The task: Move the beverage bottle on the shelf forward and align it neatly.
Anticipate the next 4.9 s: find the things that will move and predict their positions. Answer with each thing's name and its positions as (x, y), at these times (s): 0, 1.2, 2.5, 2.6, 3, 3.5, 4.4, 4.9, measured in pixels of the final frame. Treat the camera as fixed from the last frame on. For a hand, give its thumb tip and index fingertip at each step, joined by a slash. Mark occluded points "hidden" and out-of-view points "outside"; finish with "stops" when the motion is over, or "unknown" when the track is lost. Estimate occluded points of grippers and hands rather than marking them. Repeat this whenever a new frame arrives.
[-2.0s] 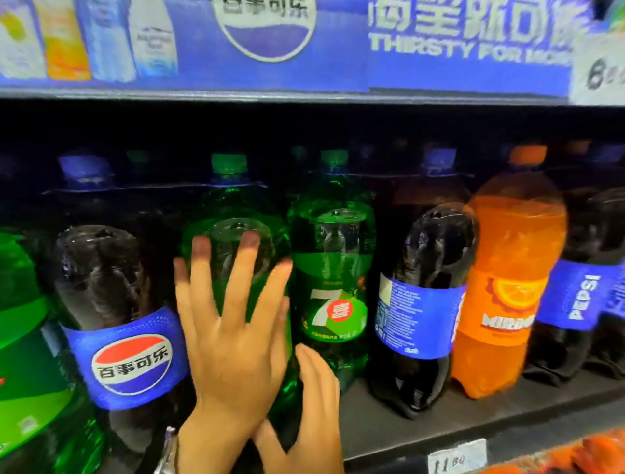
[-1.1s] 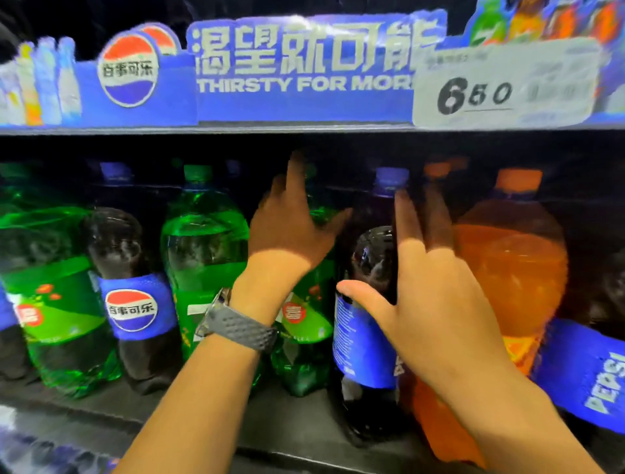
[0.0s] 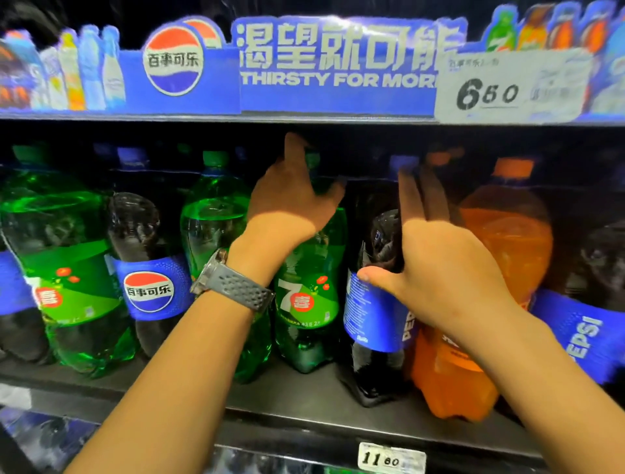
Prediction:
green 7UP bottle: (309, 269) (307, 277) (306, 284) (307, 282) (305, 284) (317, 277) stops
Pepsi bottle: (381, 288) (383, 285) (385, 288) (385, 286) (385, 290) (384, 287) (401, 276) (401, 276)
left hand: (343, 177)/(305, 145) (328, 169)/(280, 137) (326, 176)/(302, 147) (321, 177)/(298, 142) (324, 200)/(282, 145) (322, 200)/(283, 154) (570, 223)/(503, 146) unknown
right hand: (360, 277)/(404, 220) (360, 193)/(398, 148) (353, 211)/(400, 144) (351, 206)/(403, 143) (365, 212)/(400, 135) (353, 206)/(405, 136) (581, 234)/outside unknown

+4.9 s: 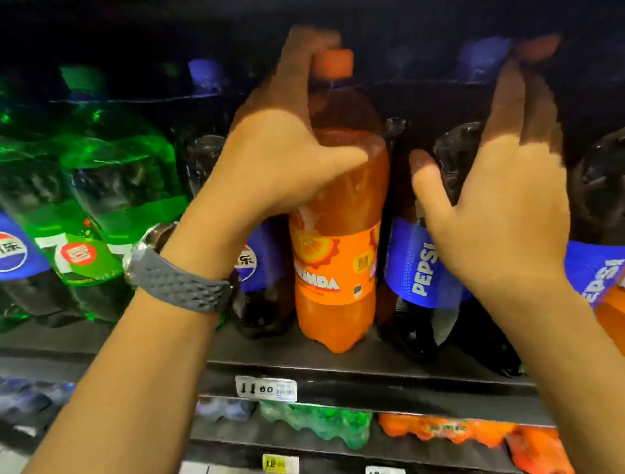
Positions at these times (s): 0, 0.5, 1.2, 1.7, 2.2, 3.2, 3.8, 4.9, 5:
Pepsi bottle: hidden hidden (454, 237) (453, 244) (459, 246) (477, 242) (516, 252) stops
Pepsi bottle: (586, 244) (586, 244) (586, 244) (586, 244) (586, 244) (569, 245) (574, 250) outside outside

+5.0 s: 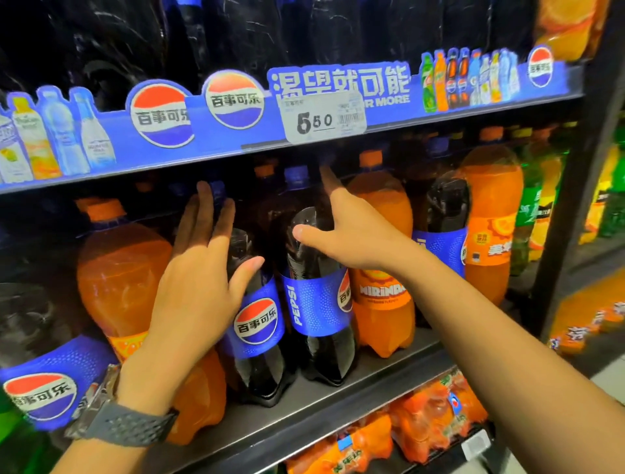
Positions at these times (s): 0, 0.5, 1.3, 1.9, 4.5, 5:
Pepsi bottle: (250, 301) (252, 304) (238, 293) stops
orange Mirinda bottle: (381, 264) (381, 264) (384, 266) (383, 265) (393, 237) (393, 237)
left hand: (257, 256)/(224, 203) (258, 255)/(222, 207) (416, 217)/(368, 157) (416, 211)/(370, 137) unknown
right hand: (294, 227)/(325, 159) (322, 217)/(346, 177) (377, 326)/(415, 286) (382, 319)/(412, 280) unknown

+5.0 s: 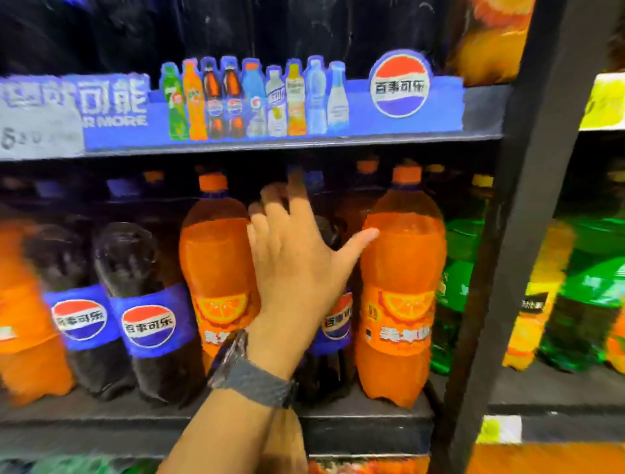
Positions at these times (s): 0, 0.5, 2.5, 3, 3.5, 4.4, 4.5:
Pepsi bottle: (327, 293) (310, 296) (318, 283) stops
Minute Maid orange juice bottle: (493, 39) (493, 39) (493, 39) (493, 39) (493, 39) (493, 39) (501, 25)
left hand: (373, 230)/(291, 171) (335, 240)/(289, 165) unknown

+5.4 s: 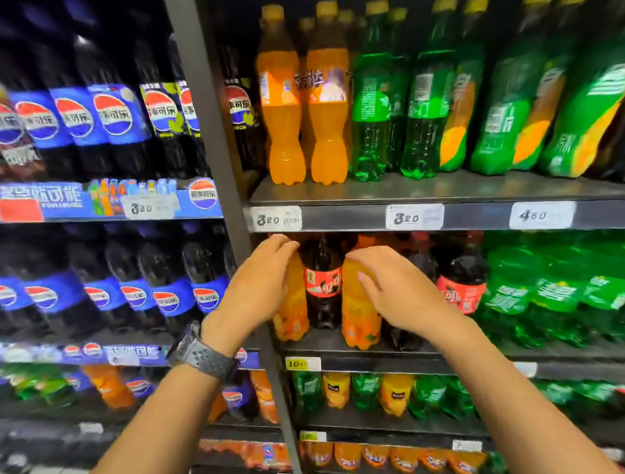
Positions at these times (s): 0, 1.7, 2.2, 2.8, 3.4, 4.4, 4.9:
right hand: (359, 272)/(346, 252) (300, 246)/(301, 246) unknown

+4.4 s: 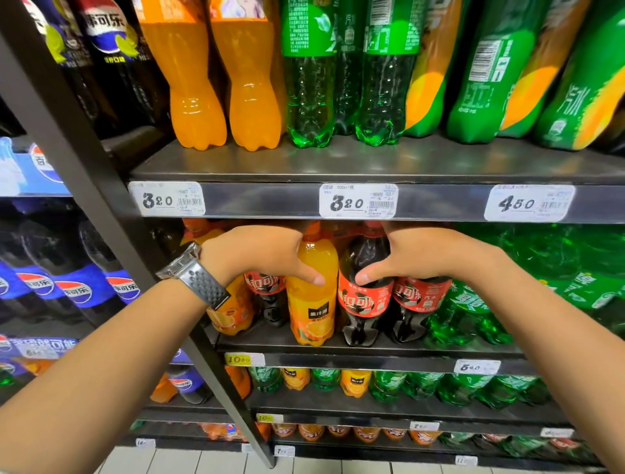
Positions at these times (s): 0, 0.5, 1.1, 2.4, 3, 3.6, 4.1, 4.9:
Coca-Cola bottle: (418, 291) (418, 291) (407, 290) (426, 298) (460, 285) stops
green Sprite bottle: (464, 298) (464, 298) (464, 298) (477, 293) (521, 294) (598, 295) stops
green Sprite bottle: hidden hidden (512, 293) (512, 293) (512, 293) (528, 289) (533, 290) (597, 301)
green Sprite bottle: hidden (593, 288) (593, 288) (593, 288) (610, 292) (599, 290) (608, 293) outside
left hand: (323, 276)/(300, 251) (342, 269)/(323, 225) (402, 271)/(392, 222) (493, 253)/(494, 212) (548, 235)/(517, 223) (571, 222)/(533, 205) (574, 222)/(524, 210) outside/(615, 230)
right hand: (356, 278)/(363, 233) (374, 250)/(379, 205) (410, 269)/(420, 219) (486, 225)/(503, 197) (616, 233)/(608, 217) (605, 234)/(585, 232) (613, 229)/(585, 224) outside

